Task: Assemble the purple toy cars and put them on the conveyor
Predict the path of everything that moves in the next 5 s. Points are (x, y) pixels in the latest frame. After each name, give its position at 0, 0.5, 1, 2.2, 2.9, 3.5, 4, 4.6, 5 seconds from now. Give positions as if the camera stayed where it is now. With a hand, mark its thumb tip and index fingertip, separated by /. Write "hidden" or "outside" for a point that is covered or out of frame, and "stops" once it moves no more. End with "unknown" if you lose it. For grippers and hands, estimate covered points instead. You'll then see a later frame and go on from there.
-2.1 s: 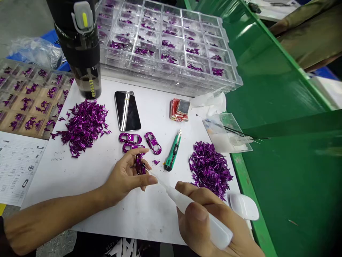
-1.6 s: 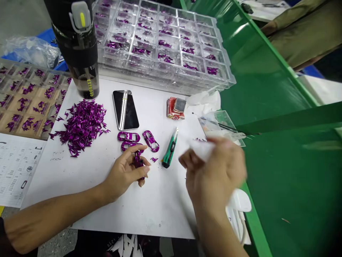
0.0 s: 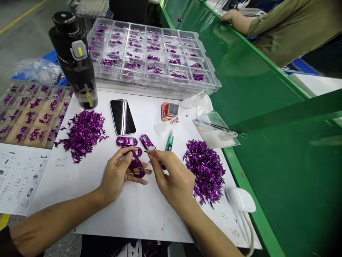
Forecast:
white glue bottle: (161, 127) (161, 127) (161, 127) (161, 127) (161, 127) (161, 127) (161, 127) (214, 166) (197, 211)
purple toy car body: (137, 166) (137, 164) (137, 165) (163, 245) (146, 250) (147, 251) outside (140, 171) (140, 167)
small purple plastic part: (147, 151) (140, 154) hidden hidden hidden hidden hidden hidden hidden
left hand: (135, 152)/(137, 150) (136, 152)/(140, 152) (137, 153)/(138, 152) (162, 254)/(155, 211) outside outside outside/(159, 239) (153, 173)/(149, 153) (156, 180)/(148, 152)
right hand: (152, 158)/(147, 153) (146, 166)/(138, 155) (132, 167)/(134, 157) (167, 254)/(171, 229) (134, 202)/(132, 206) (128, 191)/(132, 208) (162, 154)/(167, 162) (209, 151)/(206, 161) (180, 193)/(188, 212)

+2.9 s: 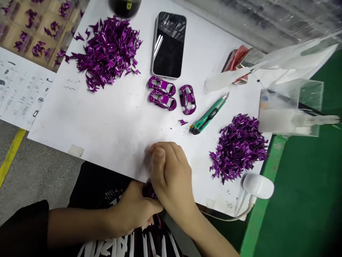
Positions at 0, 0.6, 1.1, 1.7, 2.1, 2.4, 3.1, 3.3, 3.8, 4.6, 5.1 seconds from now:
white glue bottle: (222, 81) (222, 81) (222, 81) (320, 138) (245, 180) (233, 179) (275, 174) (303, 86) (263, 81) (219, 76) (219, 76)
purple toy car body: (150, 190) (148, 191) (151, 203) (185, 116) (188, 111) (187, 110) (184, 109) (182, 109) (183, 127) (171, 93) (184, 102)
small purple plastic part: hidden hidden hidden hidden hidden hidden hidden hidden hidden (203, 90) (201, 99)
left hand: (159, 208)/(159, 206) (162, 205)/(162, 199) (175, 246)/(170, 187) (219, 118)/(205, 98) (217, 130)/(202, 98) (218, 126)/(200, 98) (211, 124)/(197, 97) (207, 117)/(199, 96) (198, 143)/(200, 129) (194, 95)/(184, 83) (205, 108)/(195, 89)
right hand: (157, 150)/(149, 154) (148, 140)/(149, 155) (245, 97)/(234, 115) unknown

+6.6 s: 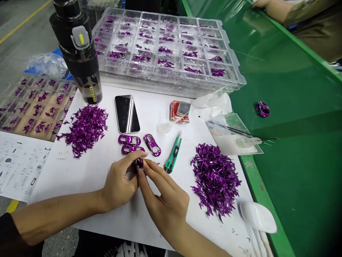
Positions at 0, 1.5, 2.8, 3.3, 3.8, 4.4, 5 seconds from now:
purple toy car body: (138, 164) (139, 172) (142, 172) (142, 173) (141, 171) (145, 179) (156, 168)
thin needle tool: hidden (230, 131) (170, 166) (166, 165) (184, 166) hidden hidden
left hand: (141, 168)/(148, 154) (150, 177)/(149, 162) (144, 176)/(148, 167) (146, 177)/(146, 168) (147, 175)/(146, 167) (148, 180)/(155, 167) (147, 167)/(146, 153)
right hand: (144, 172)/(138, 165) (233, 146)/(230, 137) (178, 163)/(188, 154) (170, 165)/(180, 156) (196, 164)/(209, 156) outside (163, 174)/(161, 164)

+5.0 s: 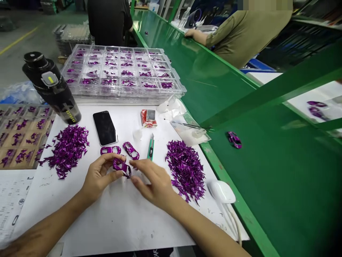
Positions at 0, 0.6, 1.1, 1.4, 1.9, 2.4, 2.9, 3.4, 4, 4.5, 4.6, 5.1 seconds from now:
white glue bottle: (137, 135) (137, 135) (137, 135) (137, 135) (137, 135) (146, 146) (168, 202) (171, 204) (164, 139) (139, 135) stops
purple toy car body: (122, 168) (216, 187) outside outside hidden hidden hidden hidden hidden hidden hidden hidden
purple toy car body: (234, 140) (234, 140) (239, 148) (241, 151) (124, 178) (124, 175) (125, 174) (126, 173) (125, 173) (126, 178) stops
left hand: (123, 171)/(121, 159) (132, 197)/(136, 167) (137, 200)/(155, 198) (141, 204)/(159, 203) (134, 182)/(131, 159) (131, 182)/(125, 156) (132, 182)/(126, 158) (130, 181)/(125, 159) (129, 178)/(126, 159) (129, 181)/(128, 165) (129, 182)/(128, 165) (132, 185)/(125, 166)
right hand: (135, 173)/(133, 165) (197, 186)/(196, 172) (264, 154)/(266, 159) (260, 161)/(264, 160) (125, 200)/(134, 197) (146, 141)/(138, 142) (147, 190)/(158, 211) (148, 194)/(155, 206) (162, 142)/(160, 143) (161, 162)/(158, 161) (170, 176)/(166, 174) (166, 179)/(168, 175)

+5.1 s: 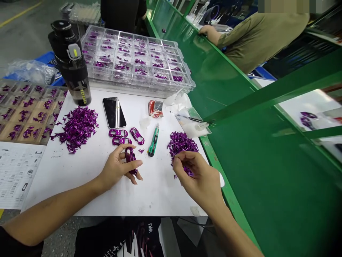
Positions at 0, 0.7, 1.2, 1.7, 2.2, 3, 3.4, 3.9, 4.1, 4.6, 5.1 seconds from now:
purple toy car body: (131, 161) (128, 154) (129, 153) (129, 154) (133, 155) (138, 246) (129, 222) (130, 219) (130, 221) (126, 221) (131, 226)
small purple plastic part: (175, 157) (131, 146) hidden hidden hidden hidden hidden hidden hidden hidden hidden
left hand: (143, 159)/(134, 146) (128, 143)/(130, 143) (128, 142)/(129, 144) (126, 143)/(128, 143) (132, 149)/(137, 144) outside/(142, 235) (147, 236)/(141, 223) (139, 235)/(138, 220) (141, 236)/(139, 221) (137, 233)/(136, 221) (150, 230)/(142, 205)
right hand: (173, 158)/(174, 155) (135, 153)/(128, 145) (129, 156)/(126, 146) (123, 154)/(125, 146) (129, 155)/(130, 151) (142, 243)/(130, 222) (132, 219)/(123, 211) (111, 176)/(114, 179) (112, 176)/(116, 183) (110, 176)/(116, 183) (147, 131)/(150, 134)

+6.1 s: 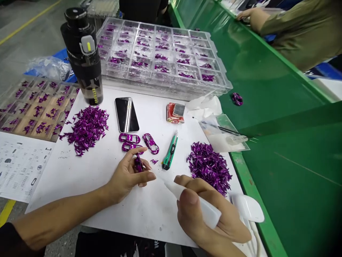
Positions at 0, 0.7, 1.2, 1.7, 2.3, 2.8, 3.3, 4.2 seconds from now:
white glue bottle: (198, 203) (192, 196) (179, 125) hidden hidden (165, 126) stops
purple toy car body: (138, 164) (138, 163) (137, 165) (140, 174) (138, 173) (132, 159) (137, 155) (139, 160)
small purple plastic part: hidden hidden hidden hidden (116, 133) (145, 153) (140, 155) hidden
left hand: (158, 174)/(145, 150) (155, 171)/(146, 150) (148, 167)/(146, 147) (153, 175)/(152, 164) (152, 176)/(148, 161) (143, 157)/(139, 140) (145, 161)/(142, 148) (147, 168)/(138, 136)
right hand: (178, 186)/(189, 211) (176, 183)/(182, 200) (173, 125)/(179, 122) (116, 137)/(115, 139) (120, 135)/(115, 134) (149, 158)/(145, 152) (142, 160)/(139, 153) (144, 161)/(136, 149)

